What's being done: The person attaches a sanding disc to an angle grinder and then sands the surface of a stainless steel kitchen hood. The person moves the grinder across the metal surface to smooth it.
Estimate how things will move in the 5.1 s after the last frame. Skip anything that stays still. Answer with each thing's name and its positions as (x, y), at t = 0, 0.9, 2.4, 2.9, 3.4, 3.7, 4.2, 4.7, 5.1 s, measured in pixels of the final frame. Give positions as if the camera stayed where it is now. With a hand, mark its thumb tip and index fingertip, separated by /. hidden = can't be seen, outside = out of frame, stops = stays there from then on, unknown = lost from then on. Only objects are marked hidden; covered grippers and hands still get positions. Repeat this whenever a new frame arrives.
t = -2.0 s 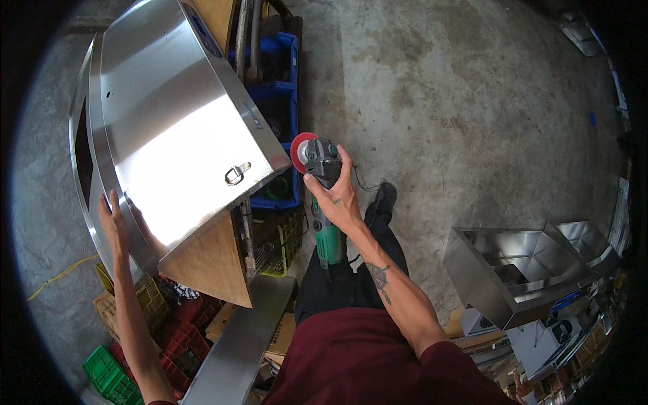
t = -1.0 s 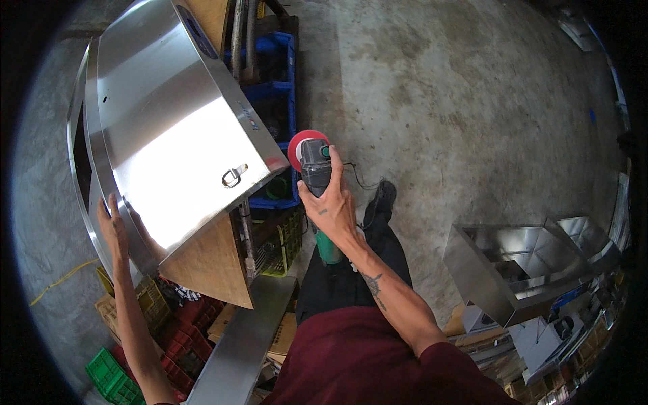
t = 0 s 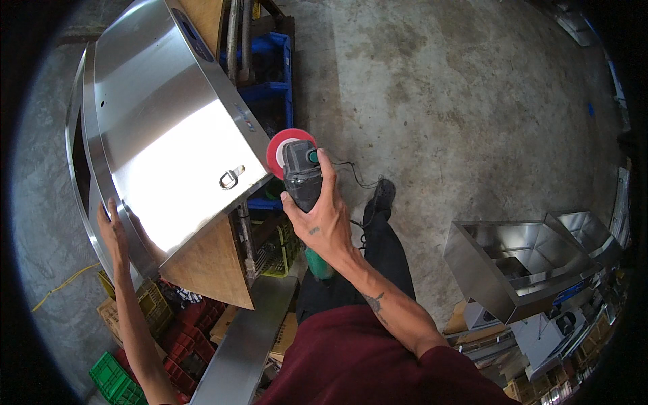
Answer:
green angle grinder with red disc: (307, 197) (322, 193) (316, 192) (313, 194) (311, 194) (305, 199) (321, 193) (317, 194) (316, 194)
right hand: (287, 199)/(324, 149) (304, 187)/(336, 150) (295, 187)/(327, 145) (295, 189)/(328, 147) (292, 189)/(325, 146) (286, 196)/(323, 149) (305, 179)/(336, 145) (300, 182)/(331, 143) (299, 182)/(330, 143)

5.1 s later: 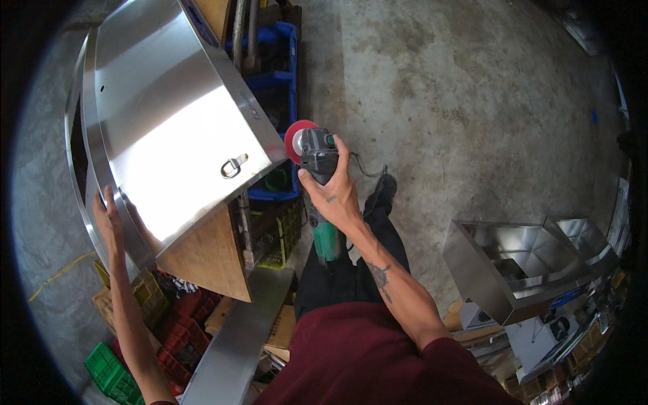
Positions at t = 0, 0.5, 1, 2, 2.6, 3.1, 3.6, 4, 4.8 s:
right hand: (304, 173)/(337, 134) (299, 179)/(334, 137) (298, 184)/(332, 139) (307, 177)/(336, 135) (302, 179)/(332, 134) (292, 194)/(327, 140) (295, 192)/(330, 139) (295, 192)/(330, 139) (303, 176)/(334, 133)

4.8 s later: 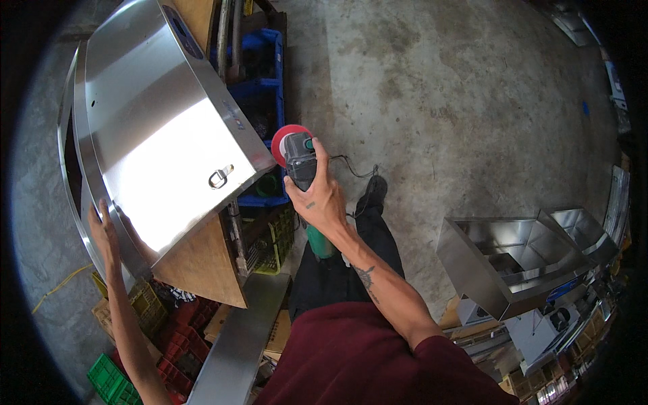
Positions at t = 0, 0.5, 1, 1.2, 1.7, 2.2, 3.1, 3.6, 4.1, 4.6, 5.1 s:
green angle grinder with red disc: (306, 186) (295, 191) (303, 189) (315, 188) (352, 201) (353, 208) (318, 209) (324, 178) stops
stainless steel kitchen hood: (153, 141) (153, 140) (153, 139) (150, 139) (154, 140) (148, 140) (151, 165) (153, 157) stops
left hand: (104, 204)/(90, 205) (104, 204)/(91, 205) (104, 204)/(92, 203) (102, 203)/(91, 203) (264, 178)/(261, 150) (193, 245)/(179, 223) (163, 268)/(148, 271) stops
right hand: (289, 182)/(318, 139) (277, 194)/(309, 141) (286, 182)/(317, 141) (299, 173)/(329, 142) (338, 189)/(370, 158) (339, 195)/(374, 162) (312, 190)/(365, 177) (317, 154)/(374, 141) (313, 154)/(373, 141) (316, 151)/(371, 141) (317, 149)/(367, 141)

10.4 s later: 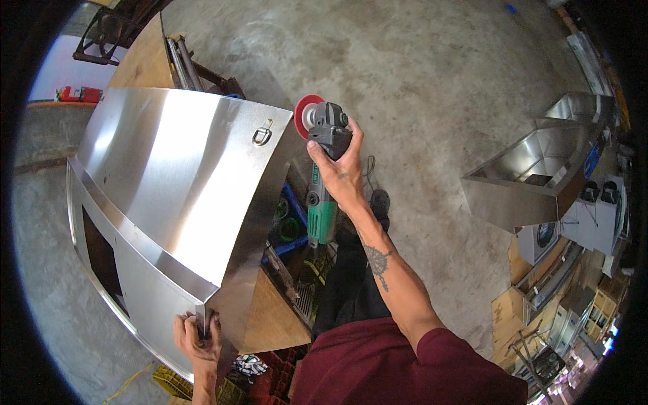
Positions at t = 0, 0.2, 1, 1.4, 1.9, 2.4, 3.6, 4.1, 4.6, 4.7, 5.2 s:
green angle grinder with red disc: (325, 165) (327, 169) (329, 168) (326, 166) (333, 167) (329, 165) (383, 157) (362, 98) (371, 100) (365, 102) (351, 117)
stainless steel kitchen hood: (172, 211) (172, 212) (171, 211) (171, 212) (170, 209) (171, 208) (156, 215) (183, 219) (187, 198) (179, 213) (194, 239)
left hand: (212, 319)/(198, 322) (210, 319)/(197, 322) (211, 317)/(197, 321) (211, 318)/(198, 321) (210, 318)/(196, 321) (212, 317)/(198, 321) (219, 312)/(203, 321) (186, 318)/(181, 334) (130, 312)/(107, 323) (124, 323)/(101, 330) (148, 338)/(136, 336)
right hand: (312, 144)/(347, 119) (316, 148)/(347, 128) (316, 146)/(348, 125) (311, 146)/(348, 117) (320, 147)/(351, 126) (315, 146)/(347, 123) (374, 153)/(380, 141) (353, 114)/(365, 79) (354, 113)/(376, 70) (350, 119)/(372, 71) (338, 131)/(362, 83)

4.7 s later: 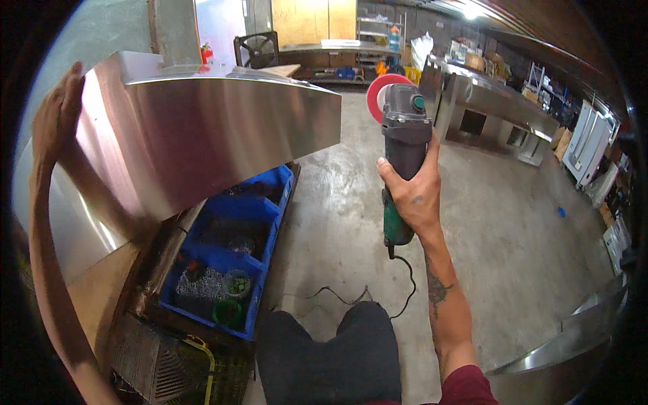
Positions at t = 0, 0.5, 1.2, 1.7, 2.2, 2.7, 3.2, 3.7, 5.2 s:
green angle grinder with red disc: (404, 155) (381, 163) (379, 162) (378, 163) (373, 162) (386, 167) (383, 165) (369, 161) (367, 166)
stainless steel kitchen hood: (174, 144) (158, 155) (156, 156) stops
left hand: (77, 88)/(73, 71) (68, 95)/(66, 99) (65, 97)/(62, 108) (62, 100)/(59, 111) (62, 101)/(59, 110) (62, 101)/(60, 111) (64, 98)/(62, 109) (63, 94)/(59, 103) (65, 94)/(61, 98)
right hand: (380, 164)/(421, 126) (361, 170)/(408, 124) (360, 169)/(405, 122) (356, 173)/(402, 124) (352, 174)/(400, 121) (366, 170)/(411, 129) (363, 170)/(409, 124) (347, 177)/(401, 116) (346, 178)/(399, 116)

